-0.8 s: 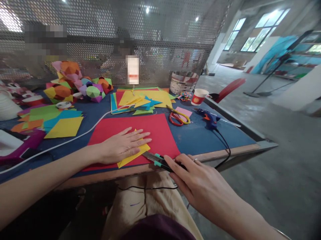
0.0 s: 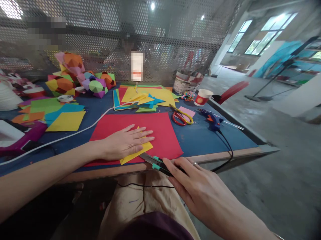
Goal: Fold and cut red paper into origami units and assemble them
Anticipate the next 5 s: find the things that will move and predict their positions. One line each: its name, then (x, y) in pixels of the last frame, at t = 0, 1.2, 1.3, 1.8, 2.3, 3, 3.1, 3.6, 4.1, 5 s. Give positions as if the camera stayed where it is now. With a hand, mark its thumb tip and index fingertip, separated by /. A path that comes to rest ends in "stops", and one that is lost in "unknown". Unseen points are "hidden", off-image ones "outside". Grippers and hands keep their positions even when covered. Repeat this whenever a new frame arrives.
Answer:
black and green utility knife: (162, 167) (156, 172) (156, 173) (152, 174) (149, 174) (145, 175) (144, 176) (185, 130) (181, 128) (191, 134)
folded yellow paper triangle: (137, 150) (137, 150) (137, 150) (137, 150) (137, 150) (137, 150) (137, 150) (137, 150) (139, 143) (139, 94)
right hand: (172, 177)/(163, 162) (167, 182)/(157, 166) (167, 182)/(157, 166) (163, 183)/(153, 167) (160, 183)/(150, 169) (155, 184)/(146, 168) (154, 187)/(145, 170) (189, 136)/(187, 126) (179, 138)/(176, 125) (152, 146)/(145, 134)

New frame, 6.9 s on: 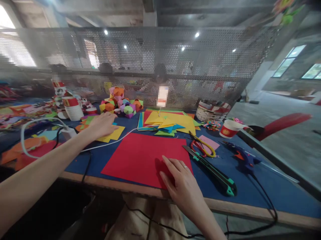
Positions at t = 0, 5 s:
large red paper sheet: (148, 159) (140, 167)
left hand: (121, 128)/(121, 121) (137, 184)/(149, 168)
right hand: (164, 172)/(160, 158) (187, 167)/(188, 172)

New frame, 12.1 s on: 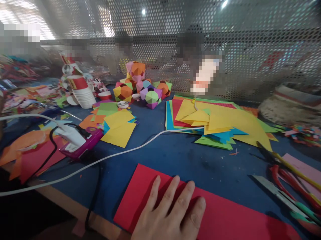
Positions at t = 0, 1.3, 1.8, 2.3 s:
large red paper sheet: (201, 213) (206, 218) (202, 215) (194, 218)

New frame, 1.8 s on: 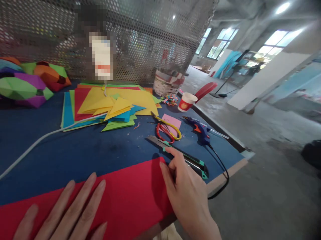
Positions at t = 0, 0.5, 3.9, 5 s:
large red paper sheet: (105, 200) (92, 213) (106, 211) (95, 212)
right hand: (167, 162)/(165, 152) (165, 161)/(165, 152) (189, 191)/(184, 174) (149, 210)/(123, 184)

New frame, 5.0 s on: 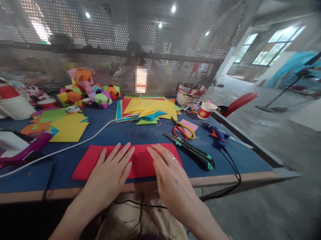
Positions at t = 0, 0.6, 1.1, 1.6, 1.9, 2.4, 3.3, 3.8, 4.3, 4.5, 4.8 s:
left hand: (128, 164)/(134, 150) (137, 167)/(138, 151) (109, 171)/(115, 152) (75, 177)/(85, 155) (62, 180)/(73, 155) (135, 202)/(129, 175) unknown
right hand: (161, 167)/(148, 150) (146, 168)/(136, 151) (145, 169)/(137, 151) (145, 169)/(136, 151) (144, 167)/(136, 151) (137, 166)/(135, 148) (180, 168)/(175, 148) (191, 173)/(180, 151) (139, 183)/(136, 161) (135, 185)/(136, 163) (132, 187)/(136, 162)

